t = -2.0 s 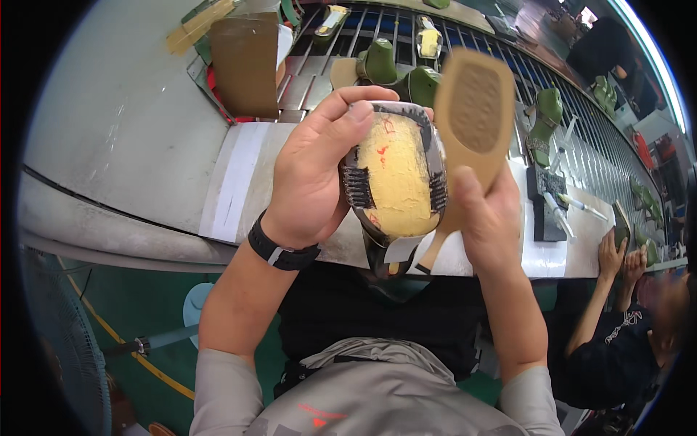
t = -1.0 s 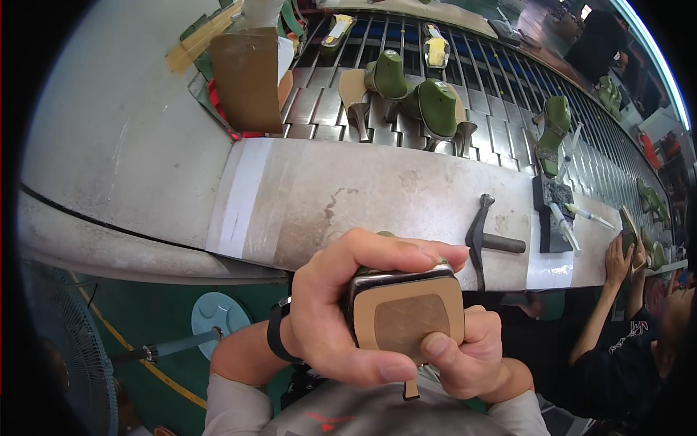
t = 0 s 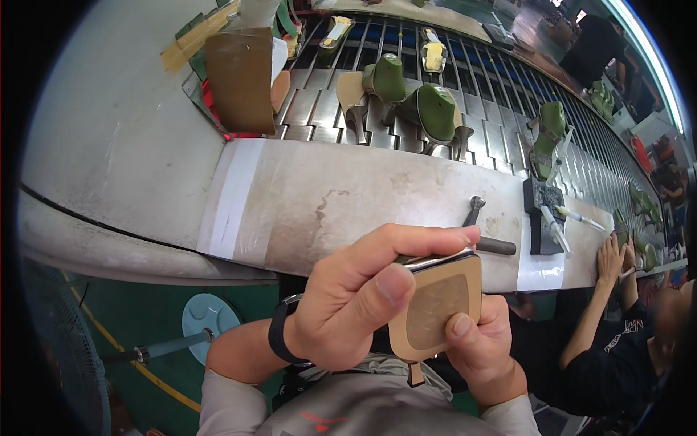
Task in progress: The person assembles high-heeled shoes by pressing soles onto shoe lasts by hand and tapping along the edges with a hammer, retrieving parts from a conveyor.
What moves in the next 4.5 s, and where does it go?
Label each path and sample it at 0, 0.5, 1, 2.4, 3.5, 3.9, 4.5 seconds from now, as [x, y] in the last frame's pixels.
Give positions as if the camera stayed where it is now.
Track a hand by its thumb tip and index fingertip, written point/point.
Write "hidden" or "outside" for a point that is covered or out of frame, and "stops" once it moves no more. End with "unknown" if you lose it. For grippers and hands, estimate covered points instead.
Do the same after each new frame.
shoe upper with sparkly strap on green last: [425, 263] [414, 242] [425, 223] [346, 262] [342, 233] [368, 231] [411, 272]
tan sole with silver heel: [436, 316] [466, 243] [471, 240] [312, 309] [303, 257] [332, 246] [437, 250]
left hand: [411, 285]/[449, 226] [435, 164]/[466, 145] [453, 224]/[467, 148] [314, 266]/[290, 223] [286, 161]/[276, 157] [328, 152]/[315, 143] outside
right hand: [453, 313]/[424, 324] [493, 222]/[445, 232] [493, 222]/[448, 234] [335, 331]/[341, 331] [330, 279]/[343, 297] [364, 253]/[396, 222] [522, 278]/[506, 234]

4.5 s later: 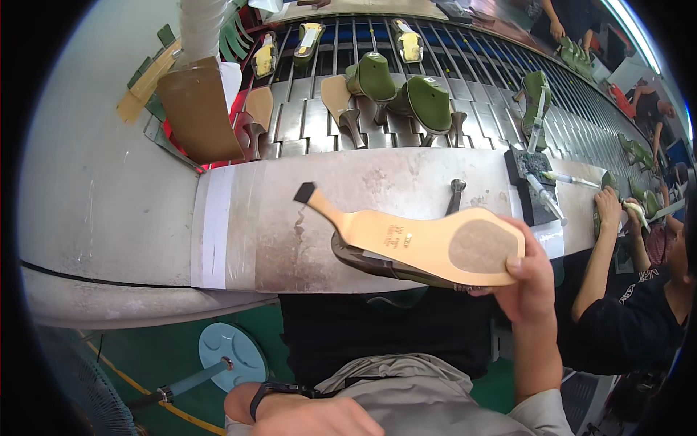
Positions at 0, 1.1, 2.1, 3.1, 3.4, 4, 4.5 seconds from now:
shoe upper with sparkly strap on green last: [397, 268] [303, 252] [314, 255] [321, 258] [301, 257] [313, 258] [324, 263]
tan sole with silver heel: [419, 242] [328, 285] [334, 254] [337, 231] [327, 242] [336, 236] [344, 231]
left hand: outside [249, 203]/[332, 208] [296, 160]/[334, 166] [300, 151]/[337, 167] [272, 167]/[336, 177] [286, 155]/[344, 172] [308, 148]/[350, 172]
right hand: [511, 256]/[489, 212] [350, 285]/[328, 260] [332, 212]/[320, 190] [332, 241]/[369, 239] [336, 259]/[364, 252] [338, 256]/[373, 249] [341, 249]/[381, 246]

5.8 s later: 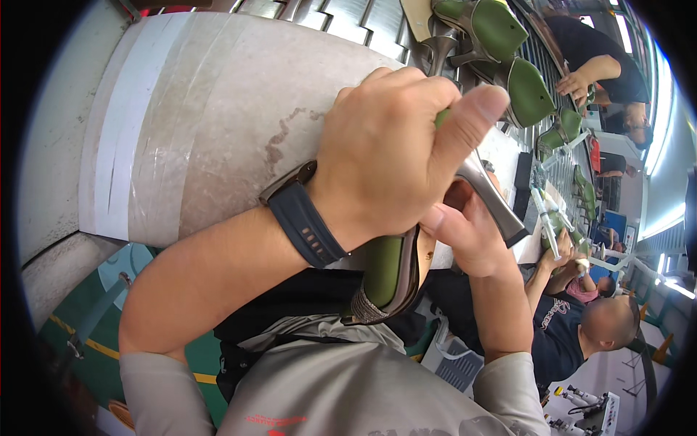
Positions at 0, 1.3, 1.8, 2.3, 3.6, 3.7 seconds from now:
shoe upper with sparkly strap on green last: [387, 251] [400, 244] [392, 242] [402, 185] [390, 185] [389, 183]
tan sole with silver heel: [433, 223] [436, 220] [433, 224] [382, 227] stops
left hand: [481, 101]/[441, 112] [483, 96]/[454, 118] [478, 92]/[451, 112] [342, 227]/[330, 160] [362, 262]/[360, 189] [361, 253]/[359, 187]
right hand: [411, 211]/[406, 175] [413, 183]/[412, 167] [417, 269]/[414, 183] [398, 234]/[437, 158] [397, 217]/[425, 156] [398, 215]/[428, 156]

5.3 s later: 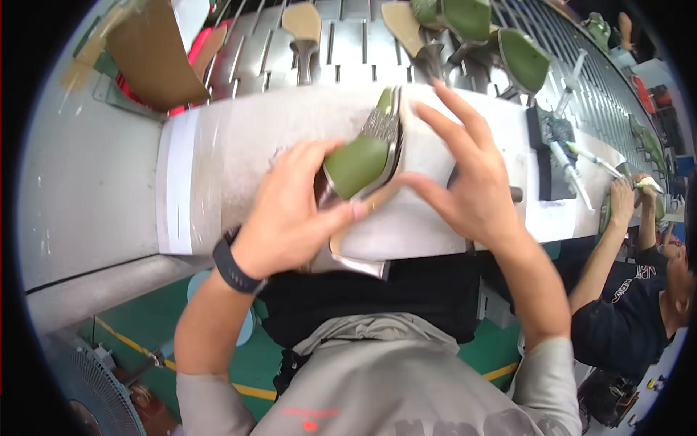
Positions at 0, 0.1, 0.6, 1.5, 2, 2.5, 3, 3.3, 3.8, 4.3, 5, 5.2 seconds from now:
shoe upper with sparkly strap on green last: [348, 174] [353, 181] [382, 182] [379, 187] [386, 184] [369, 177] [389, 205] [400, 212] [401, 215] [397, 211] [393, 208] [383, 216]
tan sole with silver heel: [368, 205] [376, 209] [408, 188] [402, 183] [400, 198] [377, 198] [361, 282] [380, 284] [382, 280] [379, 279] [371, 287] [368, 296]
dark cobbler's hammer: [463, 187] [463, 187] [521, 176] [485, 140] [465, 197] [429, 242] [484, 287] [449, 318] [408, 319] [402, 312] [408, 296] [415, 317]
left hand: [356, 207]/[342, 143] [366, 219]/[347, 144] [396, 210]/[403, 103] [383, 228]/[388, 110] [377, 228]/[384, 111] [351, 216]/[369, 119] [352, 258]/[373, 163] [354, 255]/[374, 164] [353, 259]/[373, 169] [356, 249]/[368, 165] [357, 251]/[367, 163] [364, 256]/[368, 168]
right hand: [426, 168]/[430, 111] [485, 191]/[489, 158] [477, 167]/[480, 138] [446, 145]/[437, 129] [424, 203]/[423, 169] [403, 231]/[398, 189] [453, 252]/[476, 221] [404, 318]/[430, 264] [384, 300]/[397, 261] [385, 292]/[383, 258] [396, 284]/[385, 247] [410, 297]/[387, 239]

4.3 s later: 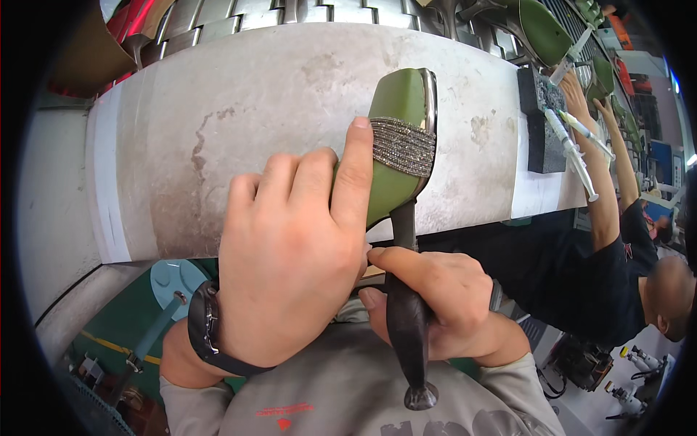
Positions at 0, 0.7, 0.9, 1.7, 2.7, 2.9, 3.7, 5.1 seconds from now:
shoe upper with sparkly strap on green last: [390, 183] [385, 179] [373, 190] [349, 179] [361, 180] [363, 179] [356, 176] [355, 175]
tan sole with silver heel: [374, 272] [362, 282] [360, 293] [369, 218] [365, 225] [355, 238] [337, 256] [384, 177]
dark cobbler's hammer: [406, 311] [413, 293] [433, 325] [500, 280] [450, 292] [430, 307] [425, 303] [508, 108]
left hand: [337, 232]/[353, 123] [337, 234]/[352, 120] [348, 240]/[352, 127] [348, 230]/[338, 115] [343, 232]/[340, 126] [347, 234]/[343, 127] [359, 201]/[334, 128] [387, 194]/[352, 96]
right hand: [379, 285]/[379, 247] [396, 277]/[383, 235] [418, 295]/[396, 231] [441, 268]/[472, 209] [411, 268]/[409, 209] [390, 287]/[382, 232] [381, 291]/[373, 240] [453, 99]/[431, 92]

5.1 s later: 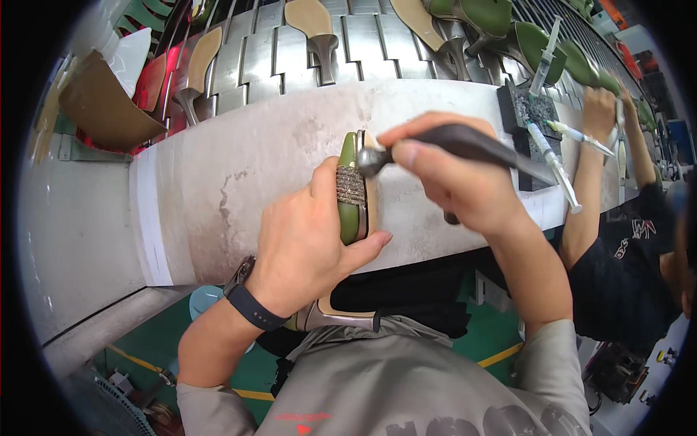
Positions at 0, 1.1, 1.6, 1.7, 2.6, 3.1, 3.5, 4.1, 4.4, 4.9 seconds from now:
shoe upper with sparkly strap on green last: [346, 218] [259, 268] [261, 228] [261, 230] [263, 231] [269, 230] [264, 234] [268, 238] [265, 229] [261, 235]
tan sole with silver heel: [370, 218] [398, 355] [295, 211] [291, 215] [290, 213] [296, 212] [287, 213] [290, 219] [289, 212] [284, 214]
dark cobbler's hammer: [457, 144] [590, 402] [415, 329] [416, 329] [398, 334] [420, 305] [390, 307] [323, 166] [340, 180] [367, 141]
left hand: [375, 231]/[337, 155] [398, 304]/[410, 242] [344, 273]/[299, 251] [343, 275]/[294, 255] [326, 279]/[302, 266] [348, 281]/[301, 266] [316, 280]/[303, 267] [324, 289]/[312, 278] [305, 291]/[267, 236] [296, 278]/[226, 173]
right hand: [401, 150]/[390, 144] outside/[519, 320] [380, 326]/[375, 303] [379, 328]/[375, 300] [359, 334]/[346, 305] [419, 347]/[430, 277] [352, 315]/[352, 278] [269, 196]/[278, 178] [343, 113]/[330, 148] outside/[411, 89]

